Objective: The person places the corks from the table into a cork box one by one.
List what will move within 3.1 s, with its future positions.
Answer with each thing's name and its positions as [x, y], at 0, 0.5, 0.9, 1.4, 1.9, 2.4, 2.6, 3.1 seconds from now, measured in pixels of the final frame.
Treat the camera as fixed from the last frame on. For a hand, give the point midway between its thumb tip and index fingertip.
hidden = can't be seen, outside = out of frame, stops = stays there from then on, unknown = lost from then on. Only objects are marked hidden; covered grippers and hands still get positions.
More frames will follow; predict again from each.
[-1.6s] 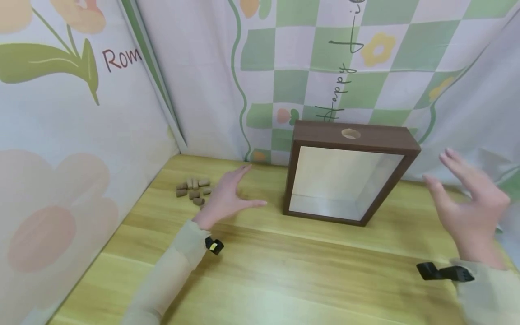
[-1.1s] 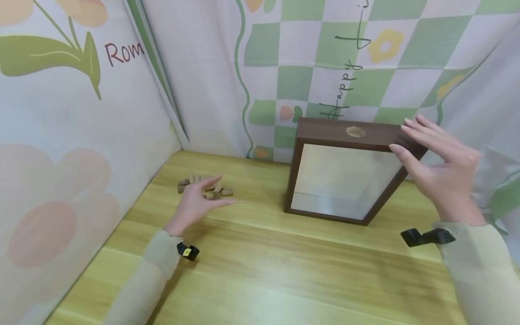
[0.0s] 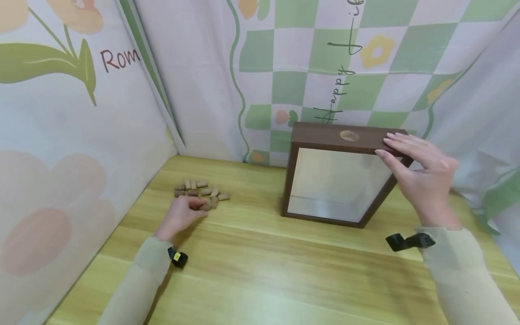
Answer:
tan wine cork: [206, 207] [208, 205] [213, 200] [226, 171] [257, 138] [278, 123] [294, 118] [337, 115]
left hand: [218, 208] [219, 206] [225, 200] [237, 170] [265, 135] [286, 121] [303, 116] [346, 110]

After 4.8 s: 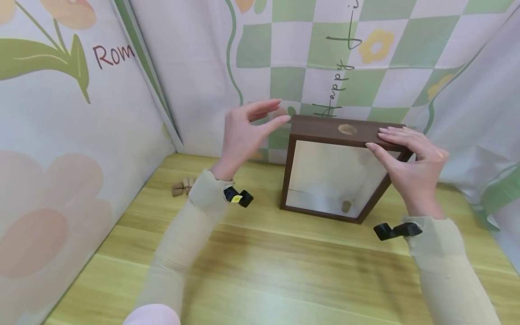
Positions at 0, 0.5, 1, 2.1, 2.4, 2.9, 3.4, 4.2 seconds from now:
tan wine cork: hidden hidden hidden [193, 199] [194, 199] [195, 198] [195, 198] [209, 183]
left hand: [295, 110] [264, 134] [237, 156] [206, 199] [206, 199] [204, 199] [204, 199] [220, 182]

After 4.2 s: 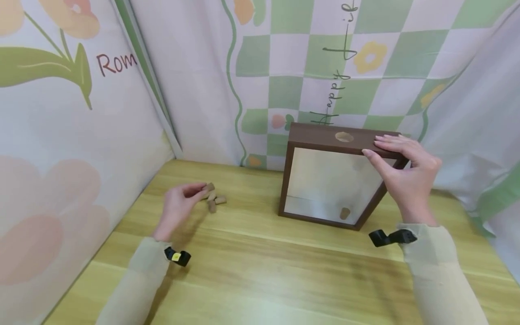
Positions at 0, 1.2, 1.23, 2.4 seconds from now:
tan wine cork: [208, 188] [274, 133] [277, 132] [345, 125]
left hand: [219, 187] [282, 134] [284, 133] [356, 118]

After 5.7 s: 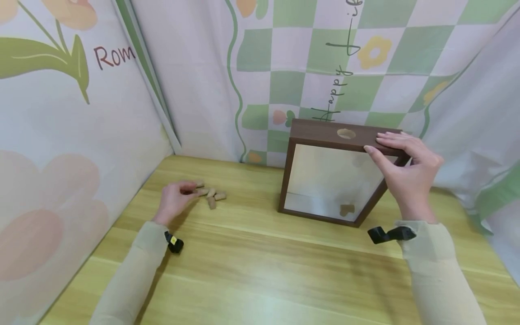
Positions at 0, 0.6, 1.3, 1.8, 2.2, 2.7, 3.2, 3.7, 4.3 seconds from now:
pale wine cork: [202, 191] [202, 191] [203, 191] [208, 185] [217, 174] [231, 166] [251, 160] [265, 140] [303, 131]
left hand: [211, 190] [212, 191] [212, 191] [217, 182] [226, 174] [239, 168] [257, 160] [271, 142] [308, 131]

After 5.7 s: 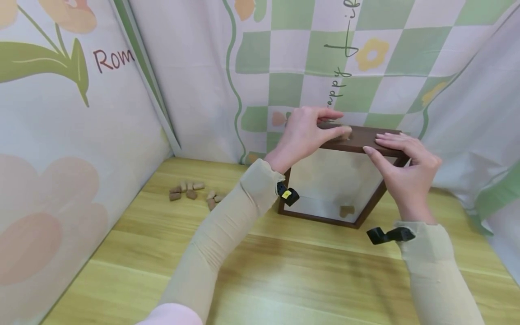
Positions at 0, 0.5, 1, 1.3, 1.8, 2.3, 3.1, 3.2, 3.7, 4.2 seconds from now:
pale wine cork: [345, 135] [331, 202] stops
tan wine cork: [211, 204] [211, 204] [211, 204] [211, 204] [211, 204] [211, 204] [211, 203] [211, 203] [211, 202] [215, 193]
left hand: [356, 123] [332, 117] [277, 132] [248, 147] [229, 183] [224, 200] [224, 204] [224, 204] [223, 203] [229, 195]

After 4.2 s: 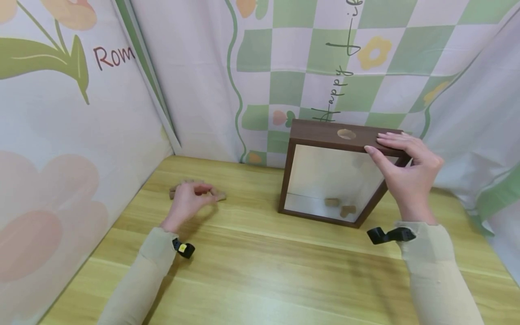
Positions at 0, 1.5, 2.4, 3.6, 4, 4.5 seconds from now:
tan wine cork: [215, 192] [260, 163] [303, 130] [349, 124] [347, 160] [346, 203]
left hand: [230, 194] [273, 164] [310, 130] [359, 120] [360, 115] [323, 110]

